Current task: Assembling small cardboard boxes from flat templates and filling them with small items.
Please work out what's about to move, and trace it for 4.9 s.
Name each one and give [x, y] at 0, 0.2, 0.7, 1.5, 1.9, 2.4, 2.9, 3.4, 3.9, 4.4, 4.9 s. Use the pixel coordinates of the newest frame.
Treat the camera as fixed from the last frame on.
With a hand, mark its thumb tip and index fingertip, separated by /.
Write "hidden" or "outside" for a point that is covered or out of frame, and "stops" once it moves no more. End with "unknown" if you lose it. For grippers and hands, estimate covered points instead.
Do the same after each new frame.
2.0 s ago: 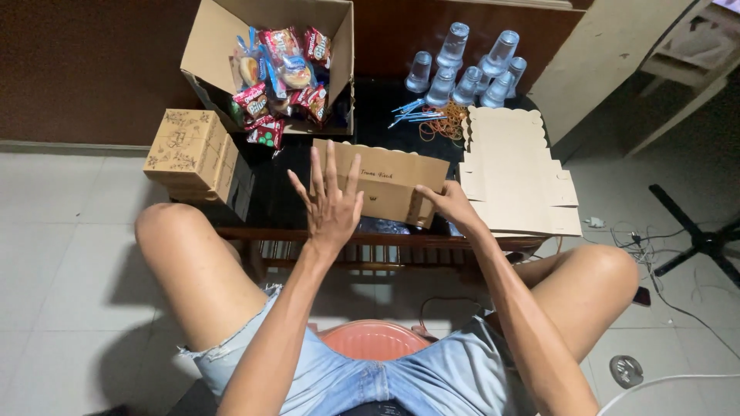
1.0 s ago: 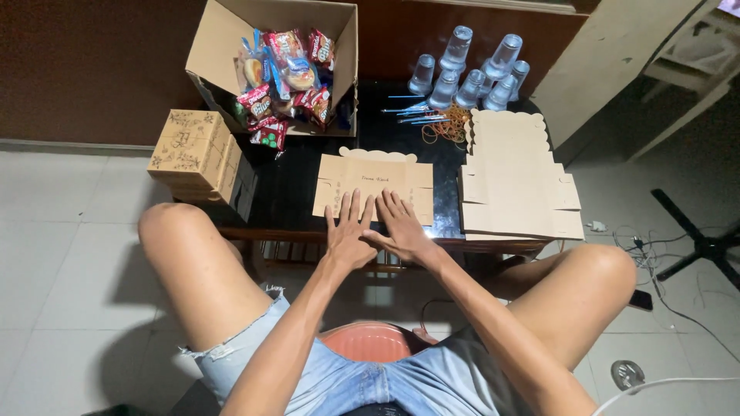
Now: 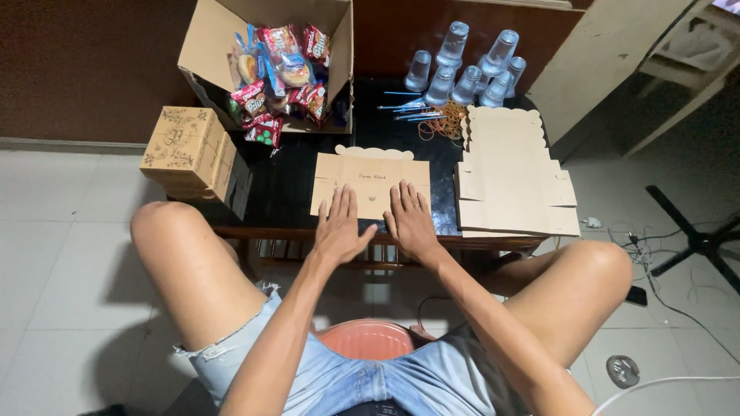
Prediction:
flat cardboard box template: [370, 187] [371, 185] [374, 189] [372, 187] [371, 187] [370, 192] [359, 194] [360, 206] [372, 216] [378, 222] [379, 223]
left hand: [374, 227]/[353, 192] [356, 212]/[329, 185] [374, 218]/[371, 193] [343, 205]/[340, 182] [387, 231]/[384, 221] [385, 234]/[381, 224] [400, 240]/[398, 228] [375, 213]/[376, 196] [393, 232]/[384, 205] [399, 236]/[385, 207] [400, 235]/[385, 206]
right hand: [383, 213]/[392, 188] [383, 213]/[392, 188] [377, 218]/[376, 190] [395, 201]/[412, 178] [404, 172]/[421, 150] [419, 167]/[413, 153] [423, 199]/[419, 196] [416, 254]/[408, 249] [405, 190]/[418, 174] [418, 177]/[423, 161] [414, 171]/[408, 166]

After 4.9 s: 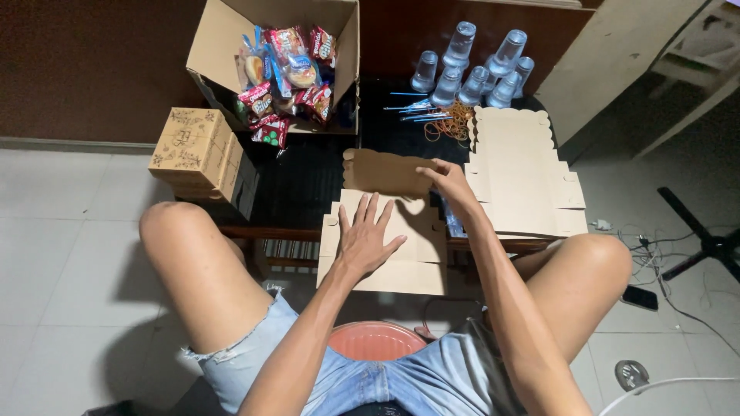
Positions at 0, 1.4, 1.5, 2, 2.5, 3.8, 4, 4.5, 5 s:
left hand: [405, 235]/[390, 207] [339, 204]/[337, 188] [343, 202]/[341, 184] [368, 219]/[370, 199] [372, 216]/[371, 194] [375, 216]/[366, 193] [369, 214]/[352, 188] [391, 241]/[369, 193] [377, 219]/[378, 202]
right hand: [420, 172]/[414, 166] [370, 216]/[373, 195] [368, 220]/[372, 196] [378, 224]/[371, 187] [380, 214]/[393, 184] [386, 219]/[405, 191] [395, 227]/[415, 193] [405, 241]/[405, 196] [396, 221]/[397, 204]

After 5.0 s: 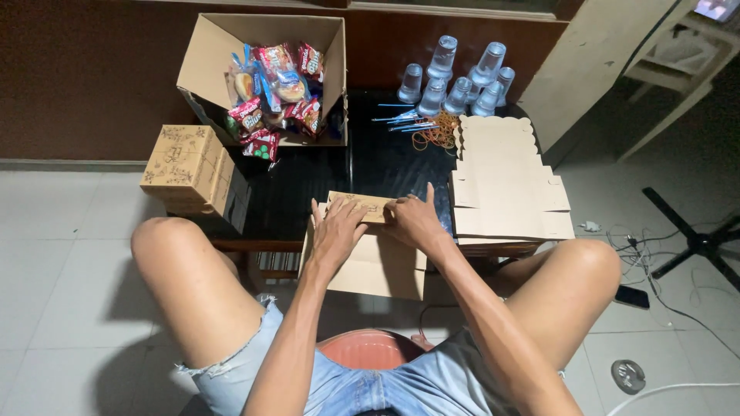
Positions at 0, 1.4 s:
left hand: [367, 227]/[368, 210] [347, 217]/[352, 205]
right hand: [386, 228]/[387, 212] [416, 211]/[412, 210]

